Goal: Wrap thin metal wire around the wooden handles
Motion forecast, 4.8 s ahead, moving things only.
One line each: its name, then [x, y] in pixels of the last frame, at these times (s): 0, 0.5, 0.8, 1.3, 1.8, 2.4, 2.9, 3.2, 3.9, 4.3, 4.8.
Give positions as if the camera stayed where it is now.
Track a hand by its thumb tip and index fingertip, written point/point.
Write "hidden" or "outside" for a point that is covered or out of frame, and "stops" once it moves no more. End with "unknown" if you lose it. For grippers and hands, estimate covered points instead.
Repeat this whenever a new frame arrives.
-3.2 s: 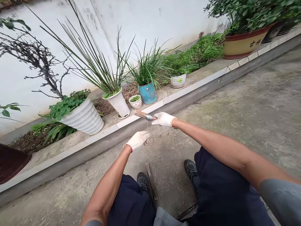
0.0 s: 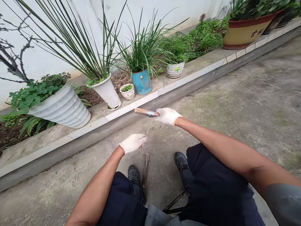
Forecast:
wooden handle with wire coil: [156, 115] [160, 149] [149, 121] [161, 138] [151, 118] [162, 142] [152, 117] [158, 120] [151, 124] [151, 129] [153, 136]
thin metal wire: [148, 126] [148, 132] [148, 135] [148, 141] [149, 142] [150, 143] [144, 126] hidden hidden hidden hidden
right hand: [155, 119]/[158, 118] [167, 151]/[166, 146] [148, 129]/[151, 128] [166, 142]/[163, 141] [150, 126]/[153, 125] [168, 145]/[166, 143] [151, 125]/[153, 125] [159, 125]/[158, 123] [152, 132]/[155, 130] unknown

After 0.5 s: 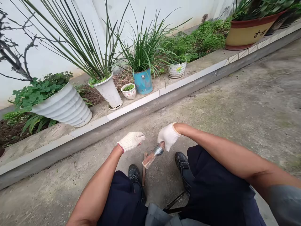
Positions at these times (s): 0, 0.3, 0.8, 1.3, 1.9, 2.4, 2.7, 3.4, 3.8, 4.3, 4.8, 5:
wooden handle with wire coil: [161, 148] [150, 121] [162, 137] [153, 118] [163, 141] [153, 116] [160, 120] [152, 123] [153, 128] [154, 135] [161, 143] [164, 147]
thin metal wire: [149, 131] [149, 135] [149, 140] [150, 141] [151, 142] [146, 126] hidden hidden hidden hidden hidden [151, 142]
right hand: [168, 150]/[167, 146] [150, 128]/[153, 127] [167, 142]/[164, 140] [151, 125]/[154, 125] [170, 145]/[167, 143] [152, 124]/[154, 124] [160, 124]/[159, 123] [154, 131]/[157, 129] unknown

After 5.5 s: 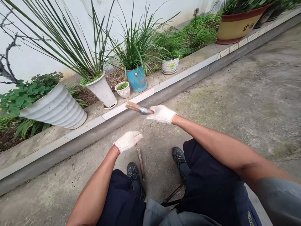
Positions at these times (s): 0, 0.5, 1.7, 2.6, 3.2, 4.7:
wooden handle with wire coil: [149, 112] [161, 135] [156, 145] [158, 146] [154, 115] [153, 140]
thin metal wire: [143, 124] hidden hidden [148, 143] hidden hidden
right hand: [147, 118]/[151, 117] [164, 140]/[162, 138] [165, 149]/[163, 145] [166, 148]/[164, 145] [154, 120]/[154, 118] [160, 146]/[159, 142]

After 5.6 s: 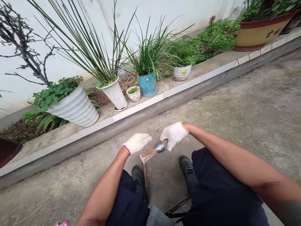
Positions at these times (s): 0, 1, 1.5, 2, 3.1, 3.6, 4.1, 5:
wooden handle with wire coil: [162, 146] [159, 127] [157, 119] [167, 147] hidden [155, 119] [170, 142] [169, 135]
thin metal wire: hidden hidden hidden [156, 145] [156, 147] [150, 129] [157, 145] hidden

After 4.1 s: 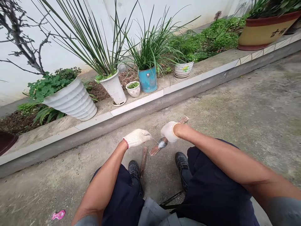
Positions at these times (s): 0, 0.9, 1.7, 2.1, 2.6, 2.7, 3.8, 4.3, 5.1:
wooden handle with wire coil: [167, 138] [167, 131] [162, 118] [163, 145] [152, 118] [154, 117] [163, 123] [157, 142] [160, 143]
left hand: [150, 138]/[149, 142] [150, 137]/[145, 142] [150, 137]/[146, 142] [149, 139]/[147, 143] [146, 134]/[143, 140] [145, 133]/[141, 138] [146, 136]/[142, 141] [146, 139]/[141, 142] [145, 139]/[144, 142]
right hand: [171, 144]/[169, 142] [169, 141]/[167, 139] [161, 124]/[162, 122] [172, 150]/[171, 146] [150, 125]/[154, 125] [154, 123]/[157, 122] [163, 128]/[162, 126] [164, 147]/[165, 143] [166, 147]/[165, 144]

